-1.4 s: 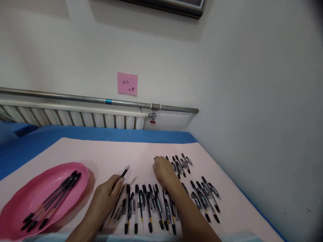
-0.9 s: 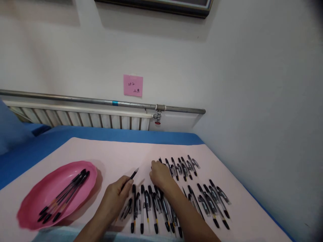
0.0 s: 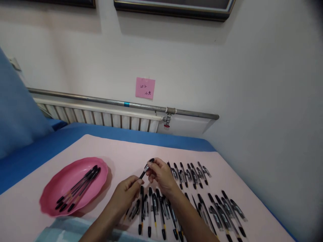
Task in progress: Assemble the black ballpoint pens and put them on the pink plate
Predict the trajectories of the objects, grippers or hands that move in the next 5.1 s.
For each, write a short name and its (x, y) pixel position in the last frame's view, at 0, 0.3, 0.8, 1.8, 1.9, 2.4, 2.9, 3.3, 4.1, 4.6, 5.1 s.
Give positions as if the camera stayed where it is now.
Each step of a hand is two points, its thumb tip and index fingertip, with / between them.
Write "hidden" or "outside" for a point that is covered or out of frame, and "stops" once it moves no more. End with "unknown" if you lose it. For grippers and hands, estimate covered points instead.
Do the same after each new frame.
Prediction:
black ballpoint pen: (137, 184) (135, 183) (136, 182) (94, 184) (89, 184) (89, 184) (89, 184) (89, 184) hidden hidden hidden
clear and black pen cap: (150, 164) (144, 169) (144, 171) (101, 173) (97, 173) (97, 173) (97, 173) (97, 173) hidden hidden hidden
clear pen barrel with black grip: (171, 170) (171, 170) (171, 170) (171, 170) (171, 170) (171, 170) (189, 183) (201, 190) (193, 192) (189, 195) (189, 197)
thin black ink refill: hidden hidden hidden (176, 176) (176, 176) (177, 173) (178, 170) (163, 170) (175, 165) stops
left hand: (143, 180)/(138, 191) (142, 178)/(140, 186) (141, 181)/(140, 181) (112, 174)/(109, 173) (134, 174)/(131, 171) (175, 176)/(170, 173) (188, 183)/(186, 184) (167, 163)/(163, 163) (176, 161)/(172, 158) (173, 158)/(168, 155) (174, 159)/(169, 156)
right hand: (148, 162)/(150, 165) (142, 168)/(143, 171) (142, 169)/(145, 172) (200, 181)/(199, 180) (201, 182)/(200, 180) (208, 177)/(204, 175) (195, 182)/(192, 187) (202, 182)/(199, 188) (195, 198)/(194, 204) (191, 201)/(191, 207) (191, 202)/(191, 208)

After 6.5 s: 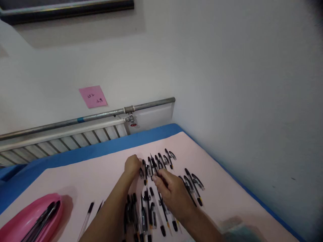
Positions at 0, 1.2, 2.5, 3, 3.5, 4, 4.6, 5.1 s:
clear pen barrel with black grip: (159, 177) (139, 198) (135, 201) (136, 201) (136, 201) (137, 201) (137, 202) (134, 206)
thin black ink refill: (152, 160) (127, 190) hidden hidden hidden hidden hidden hidden
small silver pen tip: hidden (119, 188) (119, 193) (120, 194) (121, 195) hidden hidden hidden
left hand: (141, 158)/(139, 157) (119, 186)/(123, 183) (119, 185)/(121, 180) (124, 190)/(124, 193) (125, 187)/(119, 200) (125, 185)/(121, 200) (125, 189)/(118, 202) (122, 194)/(121, 199)
right hand: (156, 175)/(160, 186) (141, 201)/(141, 203) (137, 204)/(140, 215) (139, 203)/(139, 211) (139, 204)/(139, 209) (140, 203)/(139, 207) (139, 204)/(139, 208) (134, 210)/(140, 216)

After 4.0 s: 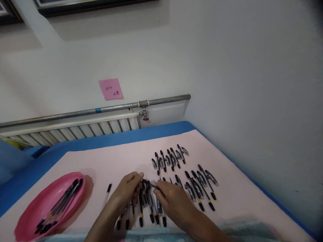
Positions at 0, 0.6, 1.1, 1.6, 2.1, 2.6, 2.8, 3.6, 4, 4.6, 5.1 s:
clear pen barrel with black grip: (154, 187) (154, 188) (153, 191) (155, 192) (159, 189) (160, 190) (172, 176) (167, 178) (151, 193) (150, 194) (153, 192)
small silver pen tip: hidden hidden hidden hidden (145, 176) (145, 177) (156, 160) (153, 165) (140, 179) hidden hidden
clear and black pen cap: (154, 164) (154, 164) (154, 164) (154, 164) (154, 164) (154, 164) (151, 164) (137, 162) (129, 173) (137, 177) (144, 181)
left hand: (144, 172)/(140, 184) (145, 175)/(138, 185) (143, 179)/(141, 183) (142, 176)/(144, 177) (144, 175)/(146, 175) (145, 175)/(147, 176) (151, 160)/(152, 166) (139, 162)/(139, 163) (130, 172)/(131, 171) (140, 177)/(139, 177) (146, 180)/(144, 184)
right hand: (157, 189)/(156, 193) (157, 190)/(155, 193) (154, 194)/(159, 199) (155, 194)/(154, 203) (156, 191)/(157, 197) (155, 193)/(156, 197) (165, 174)/(167, 184) (163, 178)/(167, 188) (151, 193)/(155, 202) stops

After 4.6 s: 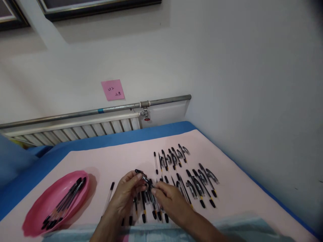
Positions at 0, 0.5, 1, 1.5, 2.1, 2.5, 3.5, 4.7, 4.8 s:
clear pen barrel with black grip: (153, 189) (157, 187) (103, 178) (71, 192) (79, 193) (79, 193) hidden hidden hidden
clear and black pen cap: (141, 174) (148, 178) (100, 166) (78, 184) (87, 183) (87, 183) hidden hidden hidden
clear pen barrel with black grip: (155, 163) (155, 163) (155, 163) (155, 163) (155, 163) (157, 156) (178, 167) (159, 177) (159, 177)
thin black ink refill: (160, 163) (160, 163) (160, 163) (160, 163) (160, 163) (160, 163) (160, 162) (141, 156) (140, 156)
left hand: (142, 174)/(142, 174) (148, 177)/(147, 181) (107, 163)/(112, 164) (72, 183)/(69, 187) (157, 161)/(155, 161) (157, 163)/(156, 167) (159, 158)/(158, 159) (140, 154)/(140, 152) (139, 154)/(140, 152)
right hand: (154, 188)/(157, 197) (156, 188)/(158, 197) (151, 188)/(150, 192) (152, 194)/(152, 201) (156, 197)/(152, 201) (166, 176)/(164, 180) (179, 160)/(178, 168) (163, 181)/(161, 186) (163, 181)/(162, 186)

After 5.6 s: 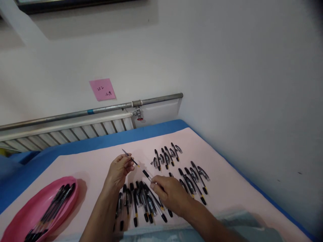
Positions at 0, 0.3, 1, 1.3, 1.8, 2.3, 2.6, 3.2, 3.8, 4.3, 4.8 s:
clear pen barrel with black grip: (151, 179) (151, 180) (150, 180) (152, 177) (157, 168) (157, 168) (157, 168) (156, 168) (156, 169) (165, 159) (173, 154)
thin black ink refill: (131, 158) (130, 158) (131, 158) (139, 159) (152, 155) (152, 155) (152, 155) (150, 155) (150, 156) (160, 147) (170, 140)
left hand: (132, 156)/(130, 154) (132, 156)/(130, 154) (132, 156)/(130, 154) (143, 161)/(141, 160) (143, 180)/(144, 176) (143, 188)/(145, 178) (143, 184)/(144, 176) (135, 176)/(136, 172) (140, 179)/(140, 182) (142, 173)/(142, 174) (154, 158)/(151, 158)
right hand: (154, 183)/(154, 190) (154, 184)/(154, 190) (153, 183)/(155, 191) (153, 180)/(154, 187) (159, 171)/(158, 178) (158, 171)/(156, 176) (158, 172)/(156, 178) (157, 173)/(157, 179) (157, 173)/(156, 179) (165, 165)/(162, 169) (174, 159)/(171, 163)

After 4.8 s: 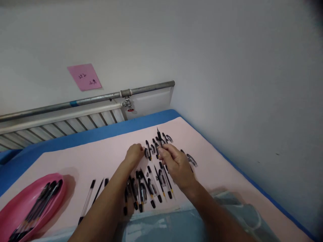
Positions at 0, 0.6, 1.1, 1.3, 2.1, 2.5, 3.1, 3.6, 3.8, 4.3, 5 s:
clear pen barrel with black grip: (161, 144) (142, 168) (139, 171) (139, 172) (139, 171) stops
thin black ink refill: (158, 130) (132, 154) hidden hidden hidden hidden hidden hidden hidden hidden hidden
small silver pen tip: (143, 149) (126, 151) (122, 159) (122, 160) (124, 161) (123, 161) (122, 162) hidden hidden hidden hidden
left hand: (145, 149)/(143, 150) (125, 150)/(126, 148) (124, 156)/(123, 153) (125, 157)/(124, 154) (127, 158)/(124, 155) (127, 158)/(125, 155) (128, 157)/(127, 163) (130, 159)/(129, 161) (129, 156)/(132, 156) (130, 158)/(130, 163) (129, 157)/(132, 160)
right hand: (162, 149)/(159, 153) (143, 170)/(142, 175) (140, 175)/(140, 181) (140, 175)/(141, 181) (141, 171)/(144, 183) (141, 172)/(136, 180) (140, 171)/(143, 184) (140, 171)/(141, 182) (140, 170)/(140, 181) (140, 171)/(136, 176) (141, 170)/(136, 173)

